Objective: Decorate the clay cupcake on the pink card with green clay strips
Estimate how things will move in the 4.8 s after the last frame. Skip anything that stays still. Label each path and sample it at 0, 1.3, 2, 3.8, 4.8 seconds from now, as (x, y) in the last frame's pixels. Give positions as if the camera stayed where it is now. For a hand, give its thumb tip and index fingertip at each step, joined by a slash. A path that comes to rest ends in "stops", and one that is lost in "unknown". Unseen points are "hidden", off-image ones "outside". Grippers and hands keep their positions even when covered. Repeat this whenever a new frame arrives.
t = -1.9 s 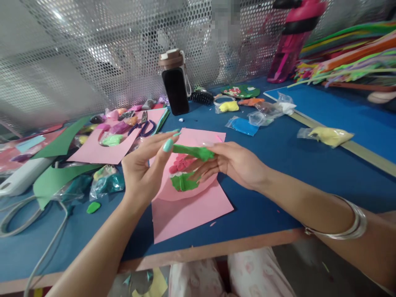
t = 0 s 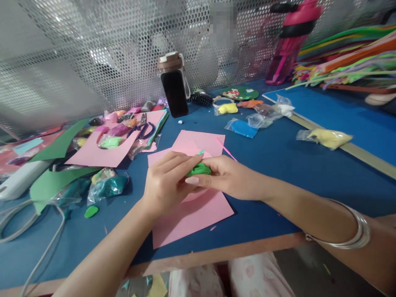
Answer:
green clay lump: (199, 170) (196, 157) (198, 168) (215, 170) (223, 156)
plastic bag of teal clay: (108, 187) (108, 187) (108, 187) (108, 187) (190, 153)
left hand: (203, 175)/(206, 157) (189, 161)/(181, 138) (192, 167)/(194, 162) unknown
right hand: (186, 186)/(186, 188) (199, 150)/(181, 164) (194, 154)/(187, 185) (200, 164)/(193, 162) (192, 163)/(190, 159)

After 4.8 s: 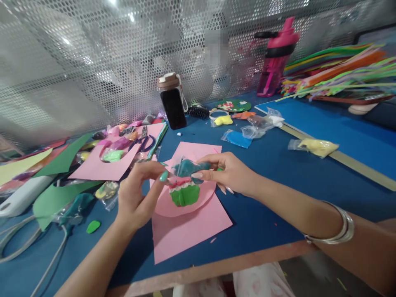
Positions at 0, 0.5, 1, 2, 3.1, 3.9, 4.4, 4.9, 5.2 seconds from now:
green clay lump: (220, 169) (221, 171) (221, 171) (220, 174) hidden (217, 184) (210, 174) (200, 178) (197, 185)
plastic bag of teal clay: (189, 167) (189, 172) (190, 171) (188, 177) (190, 167) (133, 164) (132, 167) (131, 172) (131, 172)
left hand: (163, 178)/(164, 171) (167, 186)/(170, 176) (167, 183)/(167, 173) (175, 187)/(180, 181) (130, 158)/(139, 155) (126, 159)/(107, 146) (149, 162)/(150, 159) (190, 188)/(190, 167) (197, 189)/(193, 174)
right hand: (191, 177)/(190, 172) (193, 176)/(195, 175) (193, 177)/(197, 179) (193, 185)/(197, 185) (191, 170)/(200, 177) (194, 162)/(197, 185) (208, 170)/(195, 161) (199, 188)/(185, 164) (202, 196)/(182, 157)

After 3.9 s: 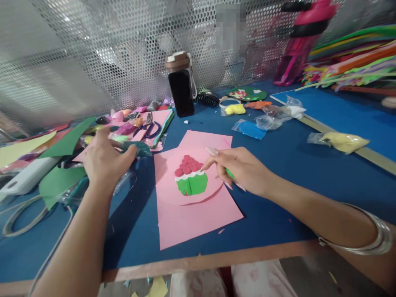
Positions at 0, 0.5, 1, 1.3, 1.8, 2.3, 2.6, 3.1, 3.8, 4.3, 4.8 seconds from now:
green clay lump: (230, 174) (222, 163) (210, 167) (206, 174) (199, 169) (193, 166) (195, 163) (187, 164) (193, 165) (202, 177) (197, 156)
left hand: (130, 145)/(110, 129) (155, 147)/(156, 144) (199, 177)/(200, 155) (206, 178)/(203, 162) (198, 173)/(199, 166) (179, 156)/(181, 153) (186, 163)/(183, 143) (173, 151)/(180, 148) (180, 159)/(182, 154) (203, 183)/(209, 172) (187, 164)/(180, 139)
right hand: (207, 148)/(206, 174) (220, 158)/(206, 148) (208, 178)/(194, 151) (212, 186)/(192, 143) (199, 186)/(194, 166) (200, 177)/(203, 187) (201, 179)/(193, 181) (200, 183)/(203, 193) (198, 178)/(201, 184) (196, 195)/(195, 190) (205, 169)/(192, 166)

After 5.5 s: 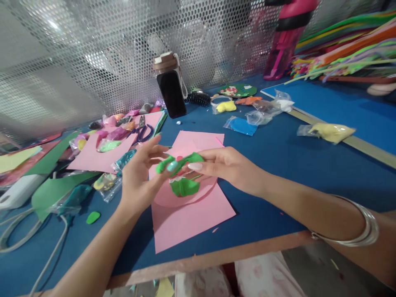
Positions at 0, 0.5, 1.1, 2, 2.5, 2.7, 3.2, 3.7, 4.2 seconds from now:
green clay lump: (182, 163) (194, 180) (185, 173) (186, 177) (188, 169) (189, 178) (186, 168) (183, 176) (190, 182)
left hand: (176, 164)/(165, 137) (198, 184)/(195, 184) (193, 174)/(195, 164) (195, 176)/(204, 174) (187, 176)/(185, 148) (200, 182)/(206, 176) (182, 175)/(177, 149) (179, 168)/(187, 169) (204, 193)/(200, 163)
right hand: (187, 174)/(183, 177) (186, 175)/(199, 191) (182, 203)/(176, 190) (181, 199)/(188, 201) (190, 201)/(177, 183) (185, 209)/(187, 199) (193, 190)/(184, 183) (185, 195)/(188, 205) (189, 218)/(188, 202)

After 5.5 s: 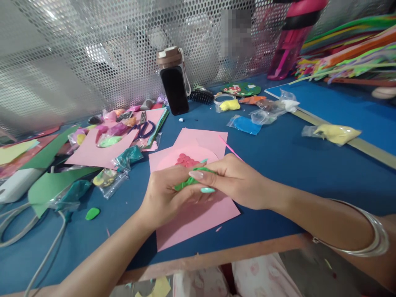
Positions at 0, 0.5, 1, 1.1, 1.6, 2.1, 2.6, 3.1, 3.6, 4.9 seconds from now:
green clay lump: (194, 177) (190, 169) (184, 169) (180, 167) (194, 183) (191, 178) (184, 169) (194, 181) (188, 156) (193, 160)
left hand: (206, 184)/(204, 190) (180, 170)/(178, 143) (177, 159)/(180, 170) (162, 152)/(167, 161) (204, 182)/(208, 181) (195, 185)/(189, 148) (175, 163)/(177, 158) (202, 179)/(195, 175) (178, 161)/(186, 153) (187, 167)/(191, 149)
right hand: (188, 176)/(198, 197) (202, 173)/(185, 187) (190, 186)/(190, 198) (193, 186)/(190, 196) (189, 205)/(197, 211) (194, 214)/(182, 192) (189, 176)/(192, 192) (187, 172)/(192, 191) (187, 141)/(182, 159) (194, 165)/(180, 163)

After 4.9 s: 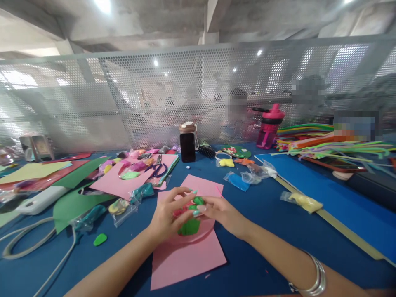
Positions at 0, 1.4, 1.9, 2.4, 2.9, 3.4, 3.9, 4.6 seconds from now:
green clay lump: (197, 204) (205, 214) (205, 222) (206, 231) (205, 203) (202, 209) (200, 206) (226, 209)
left hand: (192, 208)/(197, 195) (191, 216)/(194, 222) unknown
right hand: (198, 207)/(188, 204) (200, 212)/(199, 223) unknown

